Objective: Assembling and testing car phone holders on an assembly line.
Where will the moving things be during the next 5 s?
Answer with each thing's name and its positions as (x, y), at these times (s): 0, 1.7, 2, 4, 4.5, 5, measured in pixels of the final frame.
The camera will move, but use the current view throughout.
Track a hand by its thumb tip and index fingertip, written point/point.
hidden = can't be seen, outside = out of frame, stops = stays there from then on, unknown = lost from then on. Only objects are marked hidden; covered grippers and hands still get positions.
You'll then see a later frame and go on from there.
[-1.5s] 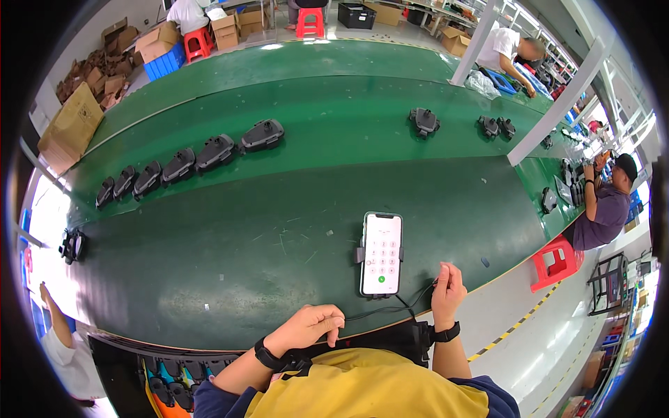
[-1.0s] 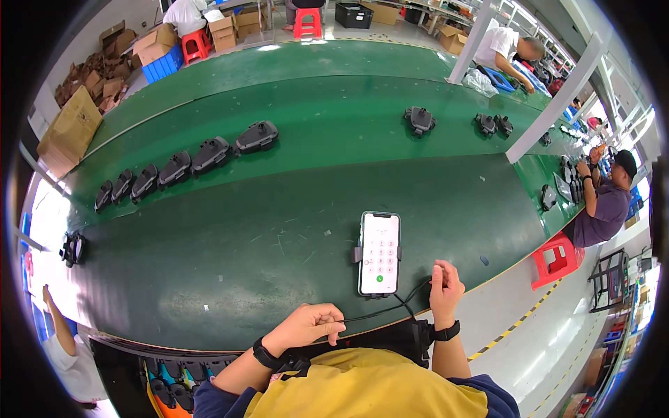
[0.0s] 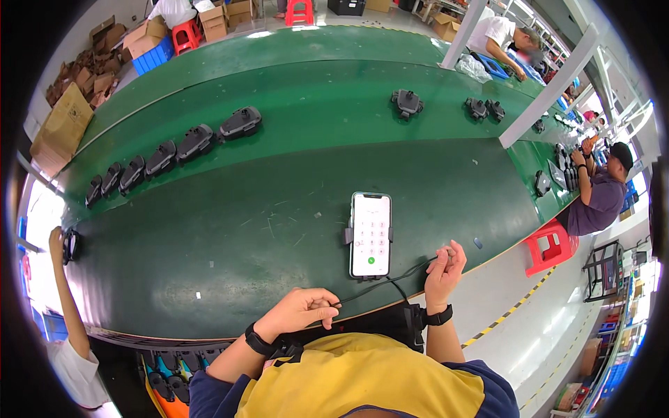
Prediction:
left hand: (334, 310)/(336, 307) (339, 308)/(341, 303) (340, 307)/(342, 303) (345, 302)/(347, 299) stops
right hand: (444, 252)/(451, 241) (440, 248)/(449, 237) (440, 247)/(453, 233) (437, 243)/(434, 247) (441, 242)/(438, 238) (443, 242)/(441, 236)

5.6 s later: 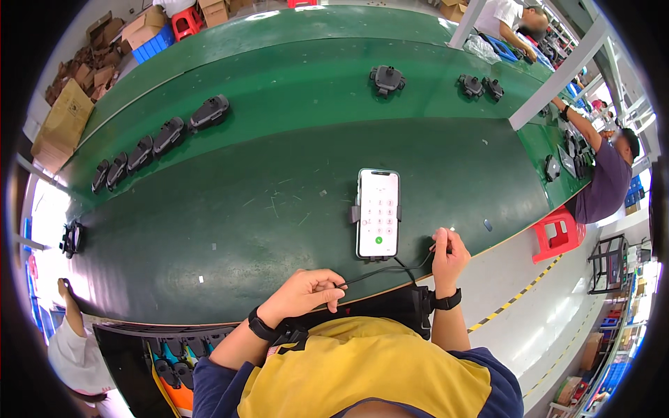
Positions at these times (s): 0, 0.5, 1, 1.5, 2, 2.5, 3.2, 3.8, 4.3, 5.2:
smartphone with lit dial screen: (378, 213) (378, 213) (378, 213) (378, 213) (378, 213) (378, 213) (378, 213) (378, 213) (378, 213) (338, 136)
black car phone holder: (387, 79) (387, 79) (387, 79) (372, 73) (304, 96) (352, 228) (348, 229) (333, 211) (314, 215) (326, 218)
black charging cable: (390, 269) (426, 275) (443, 236) (442, 241) (435, 267) (375, 264) (370, 264) (363, 256) (396, 280) (396, 280)
left hand: (340, 293)/(343, 288) (296, 288)/(309, 251) (363, 89)/(354, 76) (356, 83)/(348, 76) (277, 101)/(288, 111) (338, 227)/(356, 221) (349, 241)/(353, 223) (334, 225)/(328, 212) (332, 250)/(307, 251) (401, 300)/(428, 266)
right hand: (442, 232)/(440, 231) (439, 233)/(437, 234) (427, 239)/(430, 241) (425, 241)/(428, 243) (453, 232)/(450, 224) (378, 268)/(369, 259) (371, 268)/(370, 269) (386, 248)/(386, 248) (444, 195)/(437, 193) (380, 84)/(368, 89)

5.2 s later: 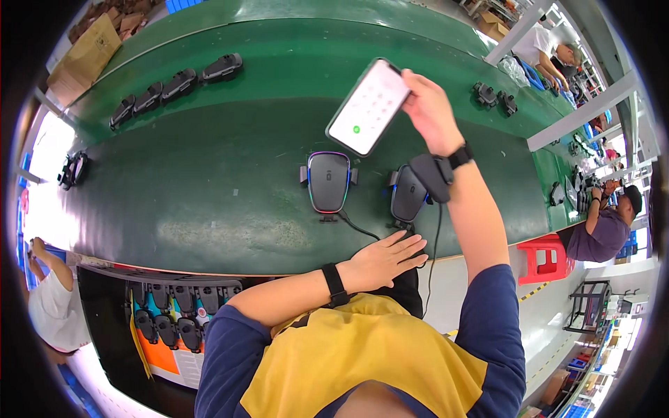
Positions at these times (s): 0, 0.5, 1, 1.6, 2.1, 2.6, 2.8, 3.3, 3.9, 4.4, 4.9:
smartphone with lit dial screen: (369, 107) (339, 176) (341, 182) stops
black car phone holder: (409, 193) (409, 193) (409, 193) (437, 193) (423, 204) (423, 200) (422, 200) (418, 190) (419, 188) (327, 106) (429, 188)
black charging cable: (422, 251) (422, 251) (422, 251) (439, 260) (411, 248) (411, 244) (412, 244) (406, 234) (404, 233) (414, 249) (427, 258)
left hand: (391, 286)/(425, 256) (394, 284)/(426, 256) (402, 281)/(424, 259) (402, 240)/(401, 234) (412, 233)/(410, 210) (410, 227)/(405, 205) (408, 224)/(403, 203) (404, 212)/(399, 193) (401, 209)/(396, 187) (325, 139)/(318, 113) (406, 207)/(400, 187)
right hand: (415, 72)/(403, 74) (353, 125)/(350, 133) (445, 192)/(443, 190) (436, 231)/(435, 228) (408, 248)/(410, 250) (409, 244)/(411, 250) (409, 243)/(411, 250) (404, 234)/(401, 242) (403, 233)/(397, 233) (412, 248)/(408, 240) (395, 265)/(392, 240)

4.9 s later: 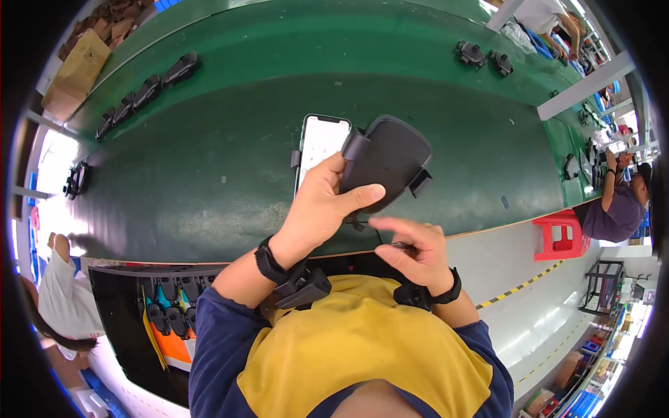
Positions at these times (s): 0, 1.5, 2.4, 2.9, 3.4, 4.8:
black car phone holder: (385, 165) (257, 48) (238, 56) (228, 61) stops
black car phone holder: (470, 53) (470, 53) (470, 53) (470, 53) (450, 48) (374, 175)
black charging cable: (401, 247) (454, 187) (449, 188) (451, 190) (465, 169) (374, 222)
left hand: (379, 187)/(373, 163) (254, 47)/(254, 49) (273, 51)/(259, 45) (466, 62)/(462, 62) (436, 60)/(434, 42) (362, 186)/(377, 181)
right hand: (372, 253)/(367, 225) (452, 188)/(447, 183) (449, 189)/(444, 184) (450, 194)/(449, 181) (459, 177)/(459, 167) (377, 230)/(368, 219)

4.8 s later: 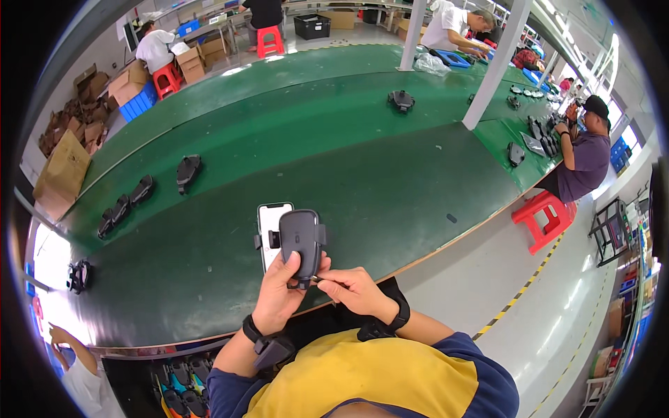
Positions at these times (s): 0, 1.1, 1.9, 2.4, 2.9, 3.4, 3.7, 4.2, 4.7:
black car phone holder: (300, 241) (300, 242) (307, 240) (349, 211) stops
black charging cable: (316, 279) (323, 276) (328, 270) (360, 245) (366, 241) stops
left hand: (294, 252)/(310, 245) (300, 251)/(300, 233) (309, 252)/(313, 243) (218, 412)/(249, 398) (173, 408)/(202, 390) (164, 382)/(192, 365) (173, 382)/(202, 365) (174, 366)/(206, 355) (179, 361)/(210, 352)
right hand: (321, 285)/(313, 279) (328, 274)/(322, 280) (332, 271)/(331, 280) (359, 244)/(357, 251) (366, 241)/(366, 238) (369, 243)/(371, 239) stops

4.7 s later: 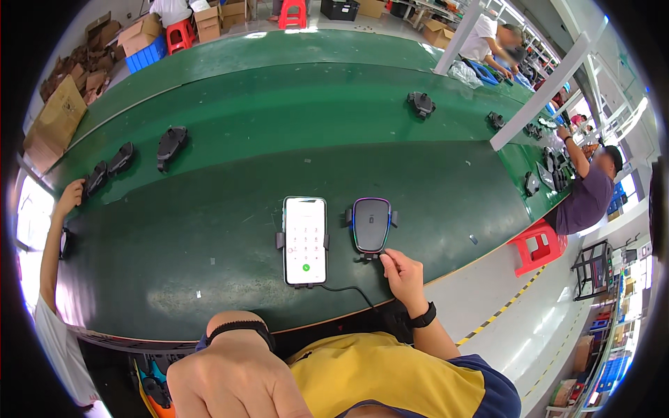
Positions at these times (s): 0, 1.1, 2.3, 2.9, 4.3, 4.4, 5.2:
black charging cable: (382, 254) (384, 253) (388, 250) (384, 250) (393, 252) (394, 252) (402, 251)
left hand: outside outside outside outside (398, 312)/(410, 293) (405, 305)/(417, 285) (375, 287)/(381, 271)
right hand: (383, 258)/(384, 253) (383, 256)/(386, 251) (388, 252)/(390, 247) (386, 251)/(388, 247) (400, 247)/(399, 246) (398, 246)/(397, 246) (405, 242)/(403, 241)

